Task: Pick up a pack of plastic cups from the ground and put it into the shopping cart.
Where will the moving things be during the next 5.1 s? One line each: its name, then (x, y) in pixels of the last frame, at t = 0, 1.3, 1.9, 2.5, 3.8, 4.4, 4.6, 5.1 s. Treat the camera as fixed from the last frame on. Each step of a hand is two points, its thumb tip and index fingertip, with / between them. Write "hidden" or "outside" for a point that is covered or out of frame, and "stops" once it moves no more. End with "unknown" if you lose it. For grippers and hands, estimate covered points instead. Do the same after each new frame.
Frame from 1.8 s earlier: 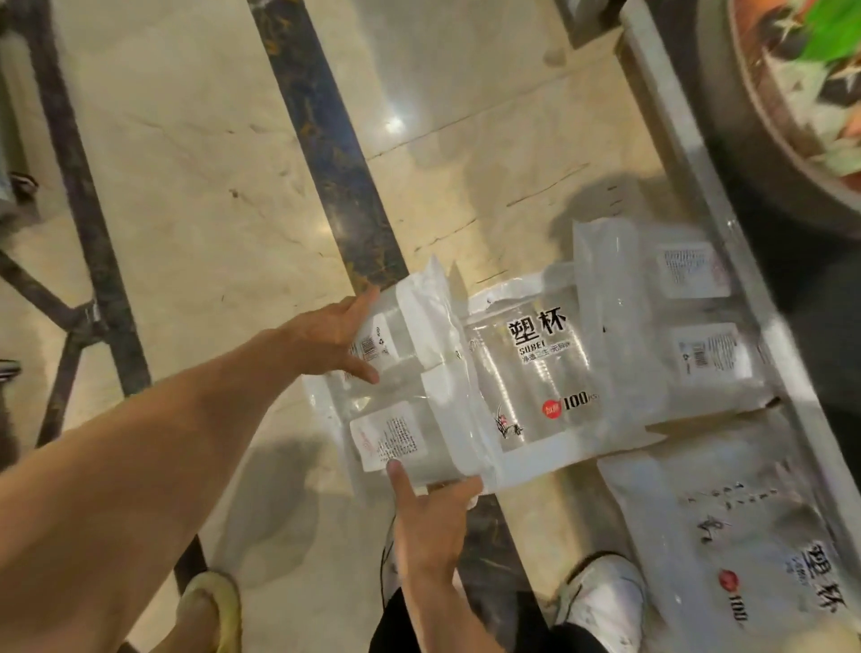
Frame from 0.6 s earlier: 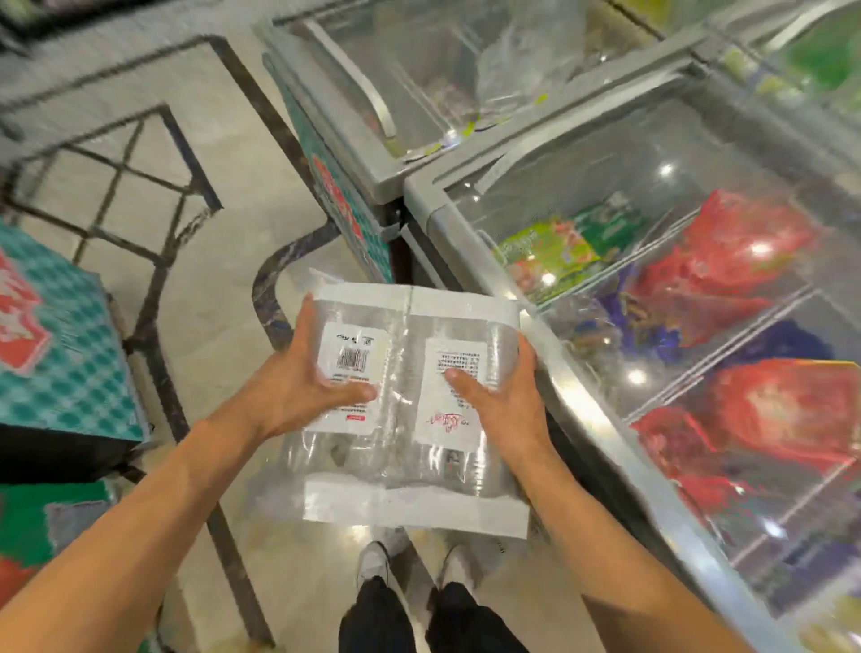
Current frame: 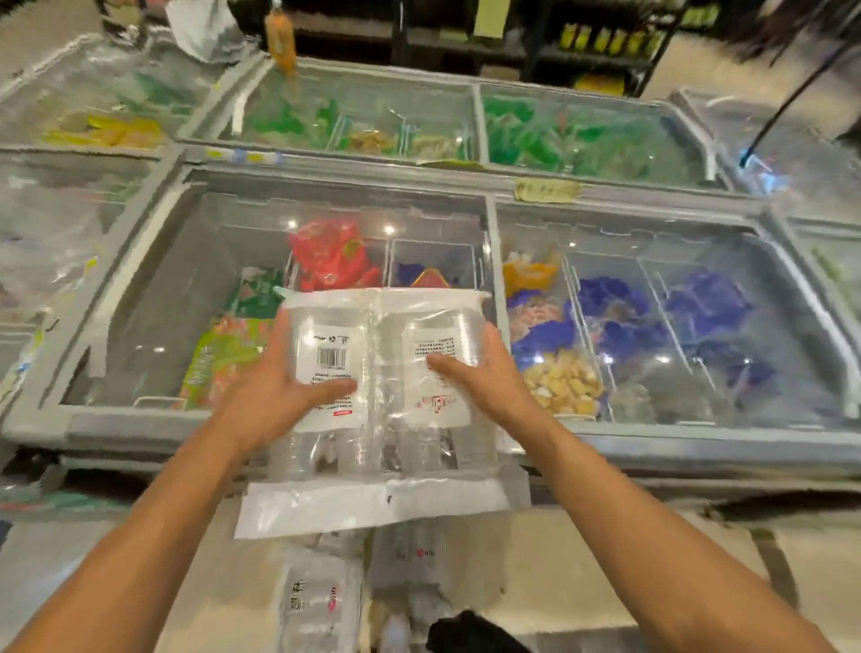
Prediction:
pack of clear plastic cups: (383, 404) outside outside outside outside hidden hidden hidden
left hand: (357, 382)/(311, 304) outside outside outside outside (816, 372)/(772, 324) (670, 358)/(616, 317) (363, 511)/(305, 495)
right hand: (427, 360)/(453, 317) outside outside outside outside outside (742, 358)/(732, 326) (445, 439)/(427, 409)

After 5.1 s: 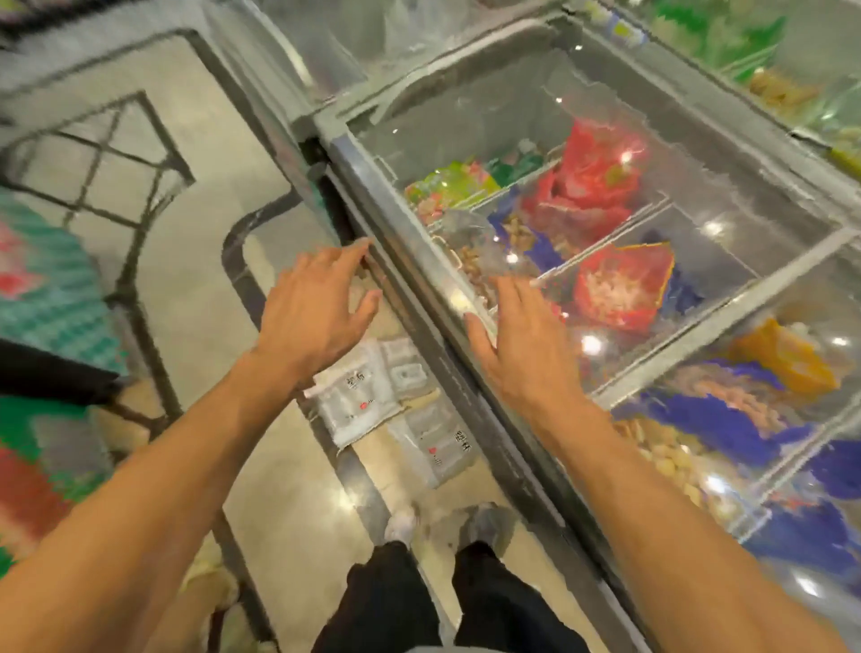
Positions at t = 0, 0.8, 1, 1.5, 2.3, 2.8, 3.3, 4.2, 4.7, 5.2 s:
pack of clear plastic cups: (354, 393) (354, 393) (354, 393) (334, 410) (298, 374) (293, 281) (528, 217) outside hidden hidden
left hand: (376, 291)/(361, 244) (319, 383)/(301, 371) (338, 404)/(315, 393) (324, 417)/(301, 409) (287, 384)/(254, 371) (262, 291)/(215, 262) (491, 198)/(454, 155) unknown
right hand: (474, 314)/(493, 290) (351, 377)/(354, 364) (354, 391)/(358, 377) (344, 400)/(355, 377) (312, 365)/(335, 341) (320, 265)/(367, 243) (586, 205)/(658, 216) unknown

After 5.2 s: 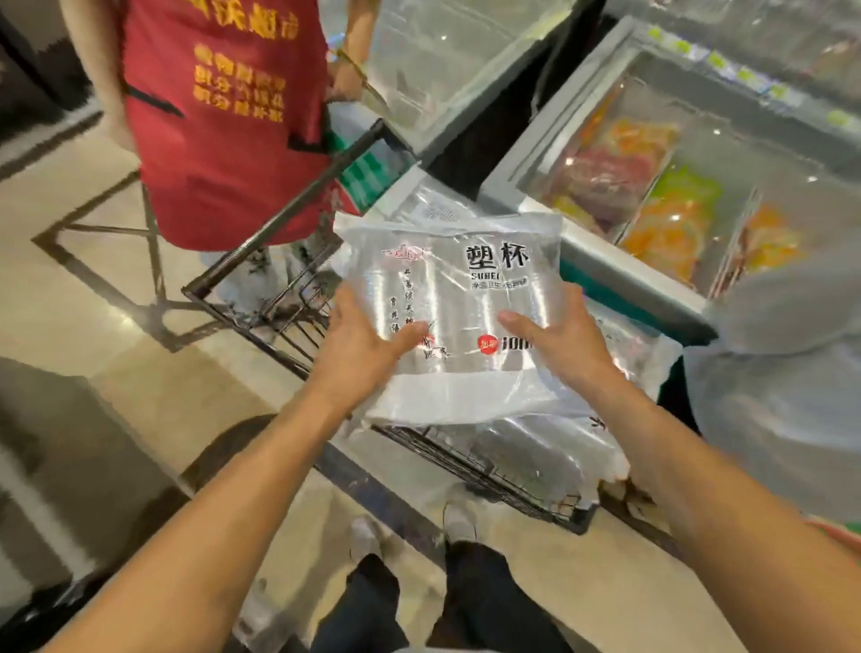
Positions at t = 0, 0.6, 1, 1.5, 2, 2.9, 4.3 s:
pack of clear plastic cups: (455, 316) (582, 337) (594, 349) (593, 350) (589, 398) hidden hidden
left hand: (428, 322)/(357, 276) (603, 377)/(521, 378) (605, 383)/(545, 398) (597, 374)/(528, 403) (425, 386)/(367, 388) unknown
right hand: (503, 310)/(542, 271) (612, 298)/(615, 253) (603, 305)/(601, 264) (597, 299)/(600, 262) (445, 321)/(433, 282) unknown

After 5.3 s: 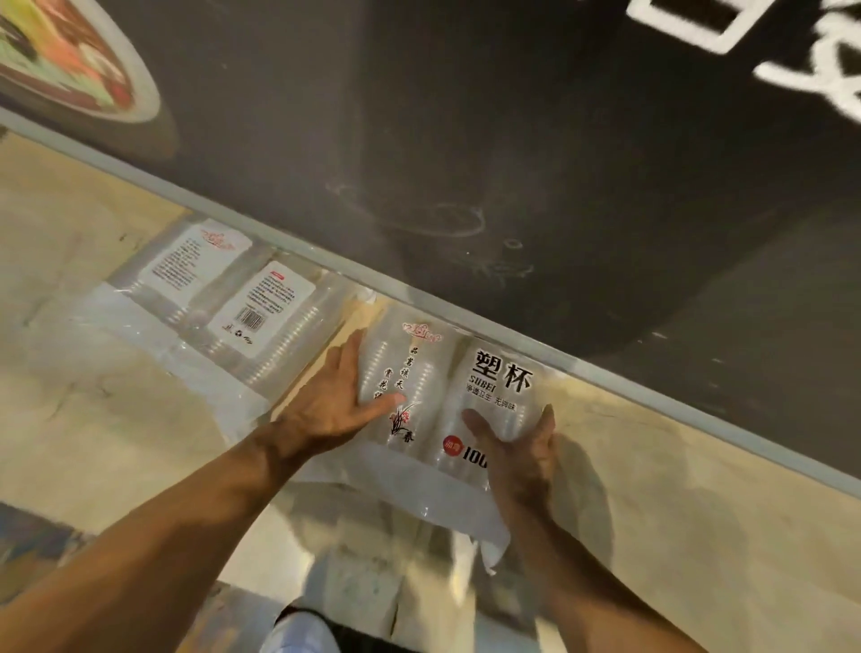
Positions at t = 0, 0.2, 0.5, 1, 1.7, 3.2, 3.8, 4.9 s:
pack of clear plastic cups: (433, 415) (415, 449) (179, 623) hidden hidden hidden hidden hidden
left hand: (409, 397)/(366, 327) (385, 432)/(343, 366) (54, 604)/outside unknown
right hand: (459, 407)/(535, 403) (447, 449)/(515, 436) (283, 629)/(456, 518) unknown

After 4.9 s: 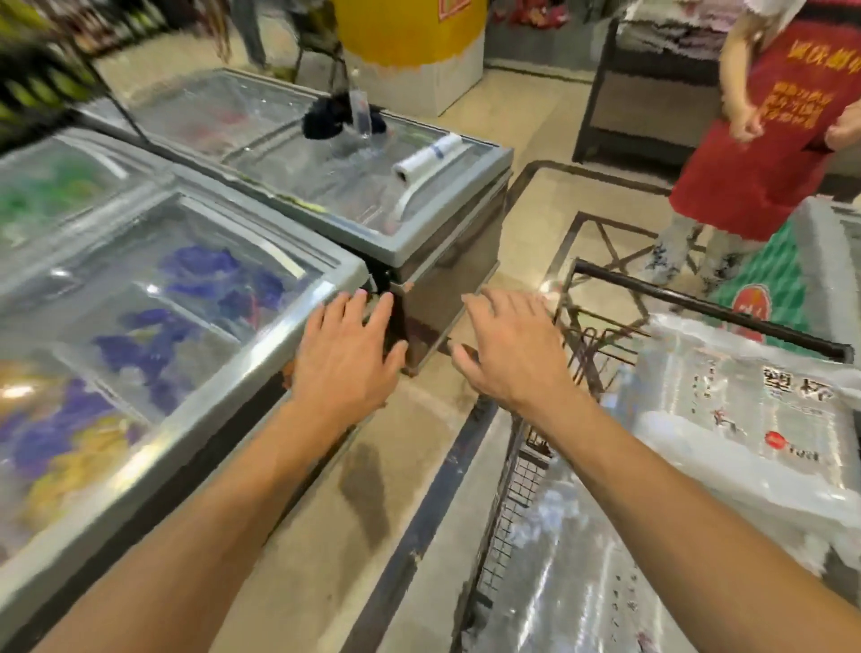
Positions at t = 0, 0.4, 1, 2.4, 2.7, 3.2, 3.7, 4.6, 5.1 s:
pack of clear plastic cups: outside outside outside outside outside outside outside outside (180, 494)
left hand: (408, 337)/(391, 285) outside outside outside outside outside outside outside (48, 504)/(22, 478)
right hand: (450, 339)/(469, 303) (58, 430)/(96, 363) outside outside outside outside outside outside (138, 516)/(189, 483)

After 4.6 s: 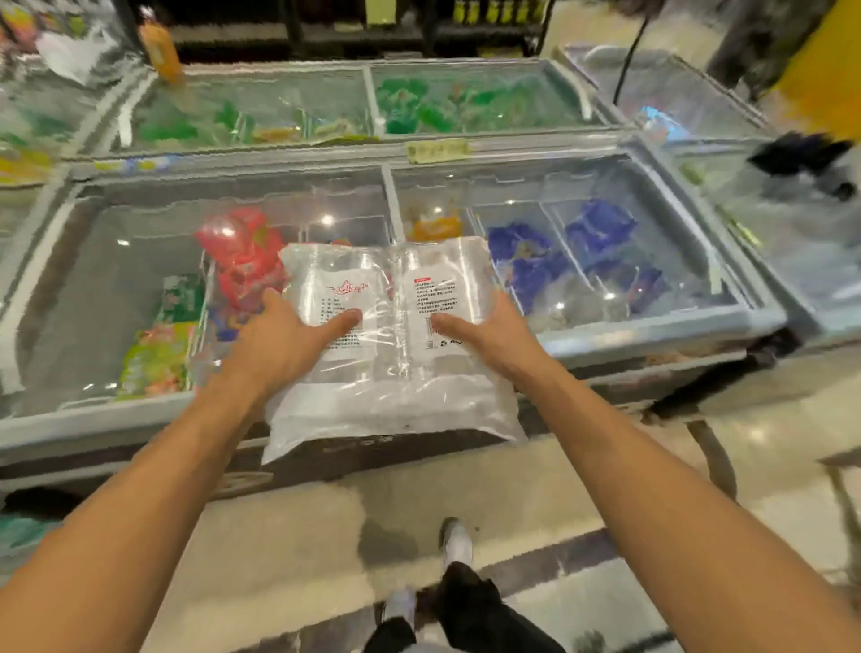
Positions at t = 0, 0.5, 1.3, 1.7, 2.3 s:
pack of clear plastic cups: (390, 343) (738, 434) outside outside outside
left hand: (362, 306)/(282, 298) (748, 390)/(645, 339) outside outside outside
right hand: (429, 318)/(444, 299) (815, 451)/(815, 447) outside outside outside

